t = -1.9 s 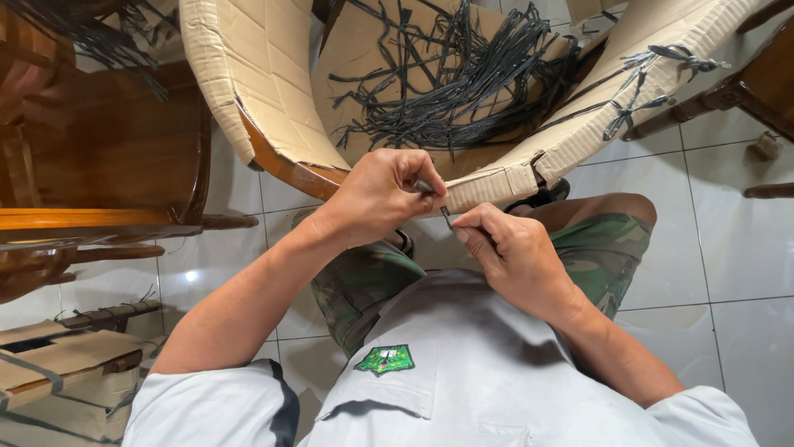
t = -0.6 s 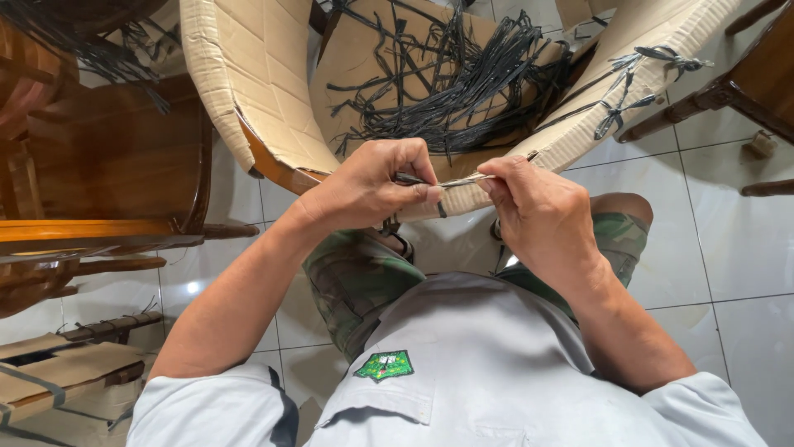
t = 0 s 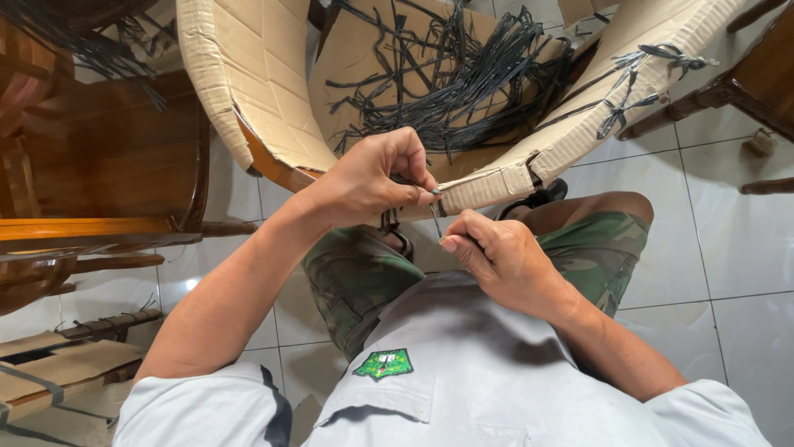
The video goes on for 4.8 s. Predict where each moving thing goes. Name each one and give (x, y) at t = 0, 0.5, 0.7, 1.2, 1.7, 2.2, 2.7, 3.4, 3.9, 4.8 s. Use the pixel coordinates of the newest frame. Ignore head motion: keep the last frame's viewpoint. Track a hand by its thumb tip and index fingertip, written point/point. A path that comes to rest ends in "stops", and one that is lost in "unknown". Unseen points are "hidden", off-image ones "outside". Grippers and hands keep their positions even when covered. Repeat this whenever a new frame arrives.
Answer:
black plastic tie string: (435, 196) (439, 215) (438, 212) (435, 203) (439, 192) (438, 189) (438, 189) (430, 208) stops
left hand: (429, 201)/(423, 180) (435, 186)/(443, 192) (442, 186)/(454, 180) (434, 179)/(432, 184) (431, 175)/(422, 186) (428, 174)/(418, 188) (427, 210)/(422, 216) (366, 100)/(348, 90) unknown
right hand: (445, 237)/(451, 247) (441, 228)/(448, 234) (440, 228)/(450, 232) (464, 200)/(464, 203) (453, 186)/(448, 185) (450, 184)/(448, 187) (456, 173)/(449, 187) (467, 169)/(435, 147) (444, 112)/(437, 110) (421, 113)/(421, 119)

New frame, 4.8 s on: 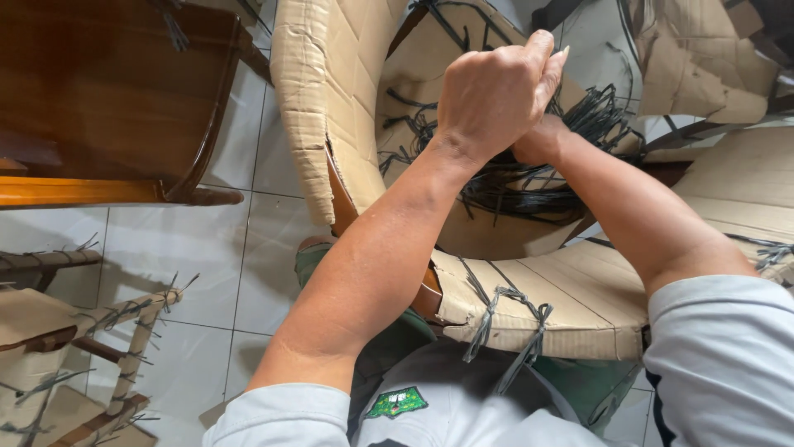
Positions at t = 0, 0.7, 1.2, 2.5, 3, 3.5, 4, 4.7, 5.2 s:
black plastic tie string: hidden hidden (729, 44) (750, 313) (791, 308) (763, 332) (784, 388) (573, 265) (506, 261)
left hand: (551, 50)/(531, 52) (548, 81)/(537, 69) (543, 14)/(532, 56) (595, 95)/(582, 90) outside/(780, 327) (703, 251)/(664, 250) outside (570, 180)/(558, 179) (507, 222)/(501, 221)
right hand: (508, 144)/(504, 149) (541, 116)/(541, 126) outside outside outside/(783, 278) outside (742, 405)/(758, 341) (580, 268)/(569, 258) (515, 240)/(516, 235)

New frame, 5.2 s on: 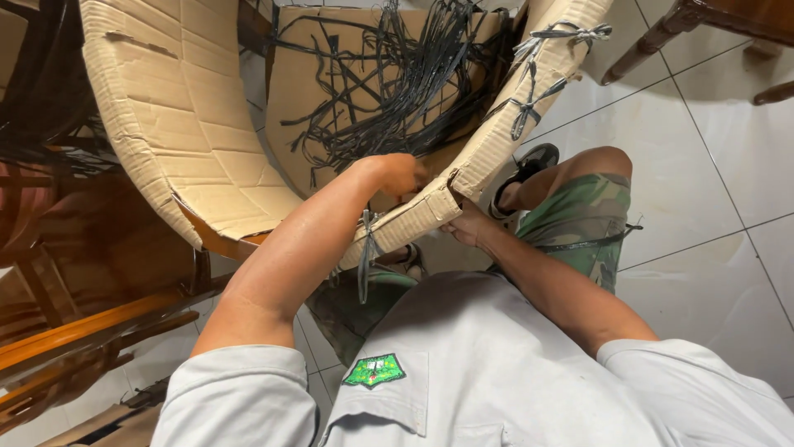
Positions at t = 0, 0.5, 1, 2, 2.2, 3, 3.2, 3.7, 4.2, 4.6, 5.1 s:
black plastic tie string: (434, 223) (452, 225) (436, 233) (428, 201) (423, 156) (442, 161) (440, 165) (435, 166) (440, 175) (428, 171) (422, 193)
left hand: (413, 190)/(415, 190) (396, 154)/(394, 166) (399, 192)/(406, 197) (421, 209)/(433, 208) (418, 189)/(426, 197) (418, 194)/(427, 205) (418, 192)/(428, 200) (424, 199)/(436, 197) (429, 202)/(426, 213) (417, 190)/(423, 207) (419, 196)/(420, 216)
right hand: (428, 201)/(430, 196) (461, 226)/(461, 241) (482, 242)/(472, 254) (413, 180)/(423, 177) (440, 174)/(440, 159) (518, 84)/(534, 110) (537, 82)/(543, 112) (489, 118)/(467, 69) (467, 138)/(463, 152) (483, 135)/(485, 138) (583, 100)/(563, 146)

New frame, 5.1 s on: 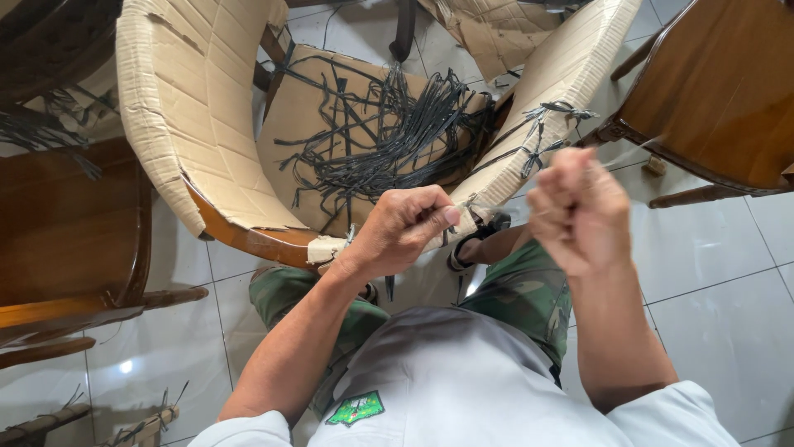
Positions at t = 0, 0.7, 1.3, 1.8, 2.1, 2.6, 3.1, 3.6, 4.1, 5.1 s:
black plastic tie string: (457, 209) (437, 210) (421, 201) (450, 185) (471, 191) (465, 198) (468, 194) (467, 241) (472, 242) (445, 211)
left hand: (453, 211)/(450, 229) (432, 192)/(438, 200) (407, 164)/(416, 174) (410, 163)/(416, 169) (428, 168)/(428, 161) (470, 177)/(472, 162) (450, 214)/(457, 212) (424, 178)/(426, 188) (435, 184)/(436, 194) (449, 192)/(434, 234)
right hand: (589, 155)/(571, 186) (608, 190)/(601, 173) (424, 219)/(421, 221) (462, 194)/(456, 206) (476, 188)/(467, 200) (457, 198)/(457, 212) (467, 194)/(466, 202) (521, 223)/(516, 221) (543, 248)/(547, 237) (468, 191)/(460, 171)

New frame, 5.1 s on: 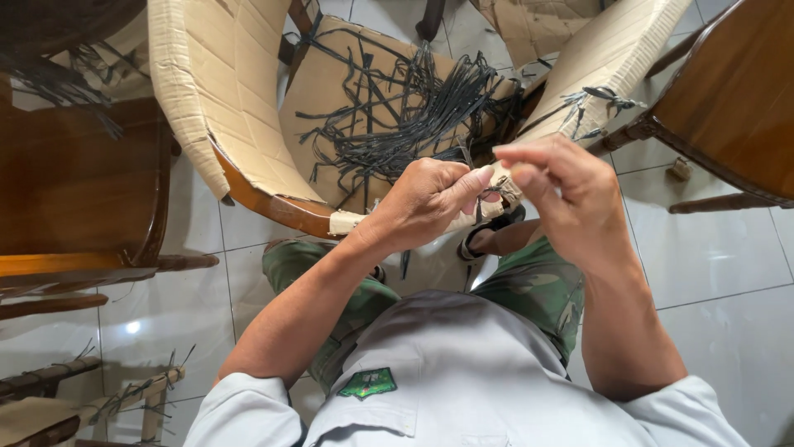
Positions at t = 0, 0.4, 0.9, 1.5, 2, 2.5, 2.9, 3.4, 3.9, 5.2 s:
black plastic tie string: (480, 196) (485, 198) (481, 189) (477, 192) (467, 190) (468, 205) (478, 203) (480, 220) (483, 231) (489, 239)
left hand: (487, 177)/(466, 220) (491, 171)/(479, 214) (484, 178)/(474, 198) (483, 179)/(461, 200) (476, 174)/(461, 193) (452, 197)/(459, 196) (470, 211)/(466, 212) (453, 189)/(433, 197) (483, 186)/(481, 207) (479, 217)/(485, 225)
right hand: (507, 176)/(500, 156) (494, 183)/(497, 177) (537, 177)/(541, 180) (495, 186)/(496, 162) (466, 197)/(470, 191) (480, 205)/(475, 214) (484, 208)/(482, 213) (500, 242)/(499, 247) (495, 250)/(490, 261) (528, 262)/(522, 270)

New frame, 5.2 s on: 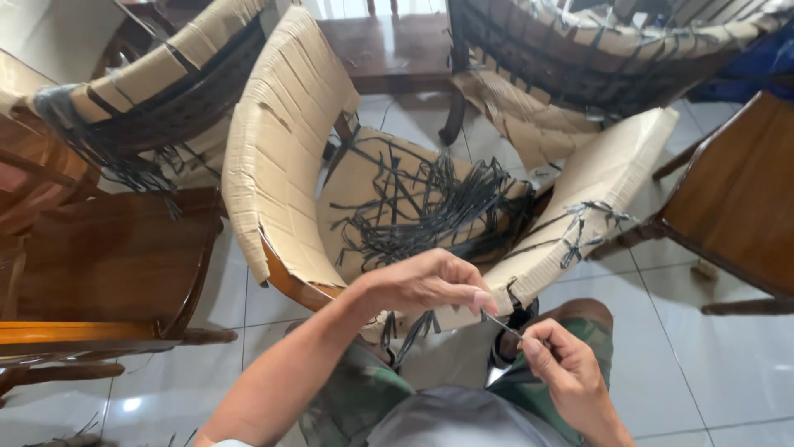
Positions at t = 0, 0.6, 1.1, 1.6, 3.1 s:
black plastic tie string: (493, 318) (499, 321) (492, 316) (490, 308) (481, 306)
left hand: (482, 298)/(488, 306) (489, 290)/(484, 290) (475, 308)/(452, 301) (481, 292)/(480, 298) (462, 291)/(452, 299)
right hand: (531, 343)/(525, 350) (537, 345)/(530, 350) (533, 335)/(527, 344) (532, 324)/(528, 339) (542, 324)/(539, 331)

